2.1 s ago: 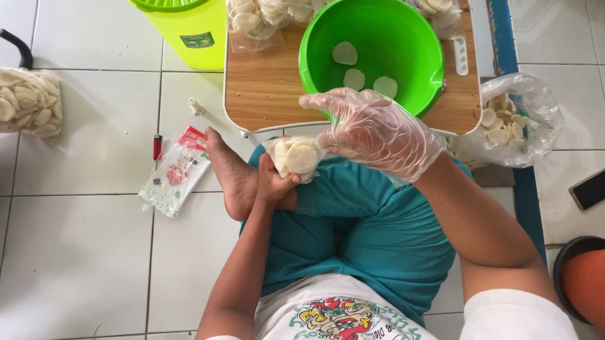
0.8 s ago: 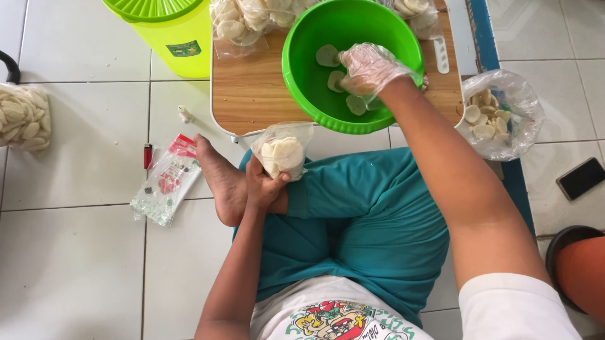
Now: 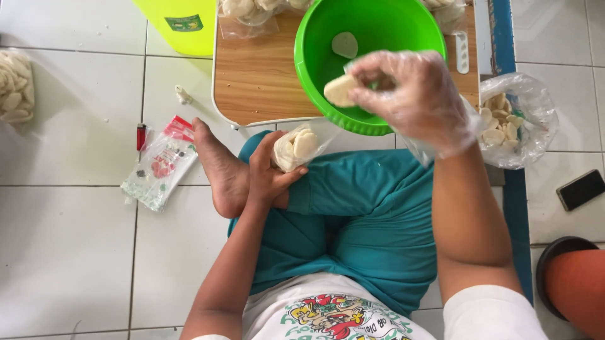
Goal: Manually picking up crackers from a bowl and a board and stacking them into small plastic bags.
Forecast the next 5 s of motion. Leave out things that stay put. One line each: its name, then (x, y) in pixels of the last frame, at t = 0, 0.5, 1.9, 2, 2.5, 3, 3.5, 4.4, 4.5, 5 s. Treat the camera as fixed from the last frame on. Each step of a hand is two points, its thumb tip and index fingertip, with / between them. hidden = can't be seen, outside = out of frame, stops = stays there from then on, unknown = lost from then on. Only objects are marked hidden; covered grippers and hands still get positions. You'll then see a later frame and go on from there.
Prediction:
small clear plastic bag of crackers: (297, 147) (300, 152) (297, 147) (298, 146) (298, 146) (299, 154) (299, 160) (308, 163) stops
round white cracker: (341, 91) (308, 148) (301, 143) (303, 143) hidden hidden hidden hidden hidden hidden
left hand: (309, 169)/(287, 134) (317, 169)/(289, 134) (313, 169)/(284, 133) (315, 170)/(286, 134) (314, 174)/(288, 135) (314, 178)/(289, 138) (314, 180)/(290, 140) stops
right hand: (350, 93)/(349, 72) (314, 145)/(317, 137) (336, 164)/(318, 156) (326, 174)/(313, 157) (320, 168)/(308, 157) (323, 167)/(305, 156) (323, 164)/(301, 151) (360, 115)/(359, 89) (365, 104)/(366, 81) (368, 104)/(371, 83)

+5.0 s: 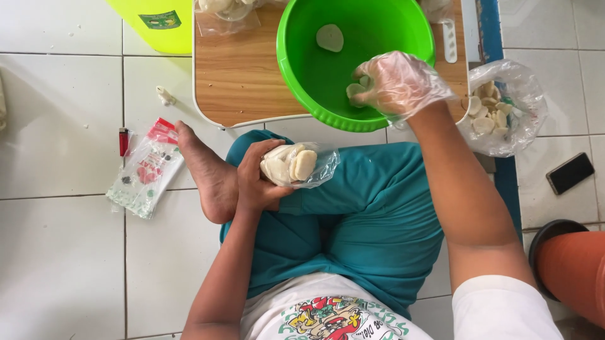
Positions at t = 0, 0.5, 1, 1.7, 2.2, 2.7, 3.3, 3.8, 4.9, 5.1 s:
small clear plastic bag of crackers: (295, 164) (288, 152) (289, 159) (283, 157) (288, 155) (285, 163) (290, 164) (319, 177) (323, 175) (311, 172)
round white cracker: (356, 94) (367, 82) (305, 155) (293, 151) hidden hidden hidden hidden hidden hidden
left hand: (303, 183)/(278, 142) (303, 164)/(264, 136) (304, 160)/(267, 142) (301, 162)/(264, 143) (300, 180)/(271, 140) (296, 194)/(285, 141) (306, 189)/(288, 136) (329, 200)/(317, 147) (331, 199)/(323, 153) (317, 194)/(306, 151)
right hand: (356, 98)/(358, 76) (369, 82)/(369, 62) (319, 153)/(316, 151) (298, 152)/(299, 154) (318, 164)/(312, 152) (303, 169)/(286, 160) (320, 173)/(319, 166) (351, 189)/(338, 170) (360, 196)/(350, 167) (388, 145)/(392, 110)

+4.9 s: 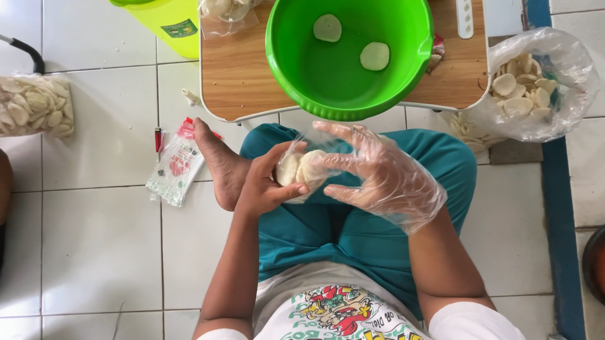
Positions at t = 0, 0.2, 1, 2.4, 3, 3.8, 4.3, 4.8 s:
small clear plastic bag of crackers: (302, 169) (290, 166) (273, 168) (278, 160) (279, 166) (269, 169) (267, 175) (265, 176)
round white cracker: (374, 56) (374, 56) (357, 43) (293, 148) (282, 166) (280, 169) (263, 170) (261, 171)
left hand: (311, 192)/(303, 147) (296, 188)/(285, 146) (281, 194)/(265, 151) (296, 188)/(271, 139) (307, 191)/(277, 138) (294, 190)/(273, 142) (264, 187)/(257, 146) (267, 191)/(252, 153)
right hand: (331, 189)/(315, 161) (345, 137)/(345, 101) (361, 56)/(357, 48) (297, 148)/(286, 139) (289, 166)/(280, 160) (285, 168)/(278, 169) (295, 177)/(276, 156) (325, 48)/(323, 31)

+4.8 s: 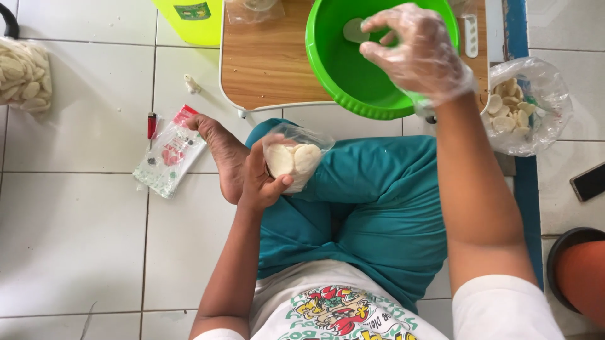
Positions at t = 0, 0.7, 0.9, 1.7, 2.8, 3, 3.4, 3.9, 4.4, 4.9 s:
small clear plastic bag of crackers: (294, 161) (296, 159) (294, 156) (298, 155) (293, 160) (292, 160) (295, 160) (299, 182) (302, 189) (311, 195)
round white cracker: (356, 30) (358, 41) (361, 34) (310, 147) (292, 161) (289, 161) (288, 158) (293, 169) hidden hidden
left hand: (295, 176)/(282, 138) (297, 175)/(286, 138) (296, 173)/(283, 136) (310, 173)/(291, 130) (315, 181)/(293, 137) (312, 184)/(292, 138) (299, 176)/(289, 138) (280, 171)/(291, 146) (292, 163)/(303, 161) (310, 168)/(322, 169)
right hand: (366, 42)/(368, 25) (370, 46)/(360, 46) (360, 29)/(365, 30) (318, 140)/(317, 132) (305, 171)/(294, 157) (304, 170)/(295, 163) (335, 163)/(337, 161) (323, 177)/(324, 175) (325, 189)/(327, 188) (340, 216)/(334, 210)

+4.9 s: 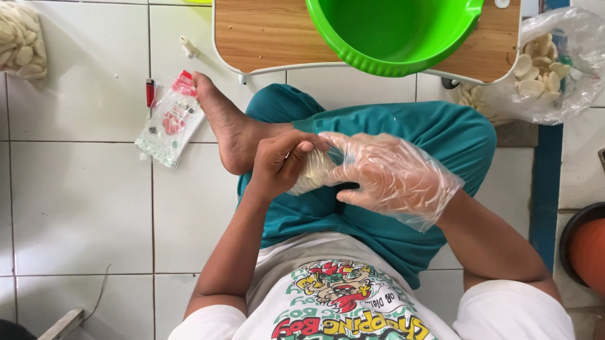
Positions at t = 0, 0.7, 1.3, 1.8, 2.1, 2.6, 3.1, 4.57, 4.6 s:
small clear plastic bag of crackers: (312, 171) (317, 172) (316, 177) (317, 188) (313, 195) (326, 190) (331, 194) (307, 184) (306, 184)
left hand: (310, 142)/(325, 143) (310, 142)/(323, 147) (325, 177)/(322, 156) (314, 151)/(308, 167) (298, 151)/(306, 175) (327, 163)/(331, 171) (337, 163)/(333, 175) (303, 186)/(307, 169) (302, 184)/(304, 170)
right hand: (344, 193)/(338, 186) (337, 182)/(350, 177) (325, 171)/(341, 171) (337, 162)/(351, 158) (333, 170)/(337, 168) (333, 188)/(335, 183) (348, 194)/(357, 193) (316, 174)/(332, 170) (316, 173)/(332, 170)

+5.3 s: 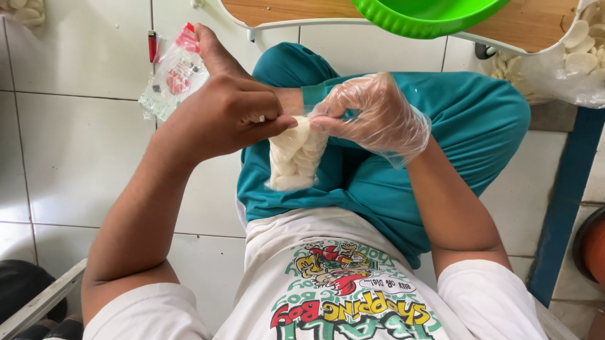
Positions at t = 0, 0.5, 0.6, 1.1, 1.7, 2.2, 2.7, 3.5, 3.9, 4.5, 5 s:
small clear plastic bag of crackers: (296, 153) (287, 138) (288, 156) (291, 202) (289, 204) (286, 202) (283, 194) (271, 169) outside outside outside
left hand: (289, 125)/(269, 130) (286, 119)/(264, 124) (284, 134)/(265, 136) (278, 178)/(281, 175) (289, 181)/(273, 193) (279, 174)/(279, 168) (281, 223)/(285, 172) (255, 146)/(254, 117) outside outside outside
right hand: (311, 122)/(331, 126) (304, 124)/(322, 125) (304, 139)/(319, 138) (305, 175)/(312, 172) (300, 183)/(303, 174) (293, 175)/(297, 165) (291, 163)/(293, 152) (297, 163)/(294, 125) (360, 115)/(366, 70) (383, 108)/(390, 71) (382, 112)/(384, 86)

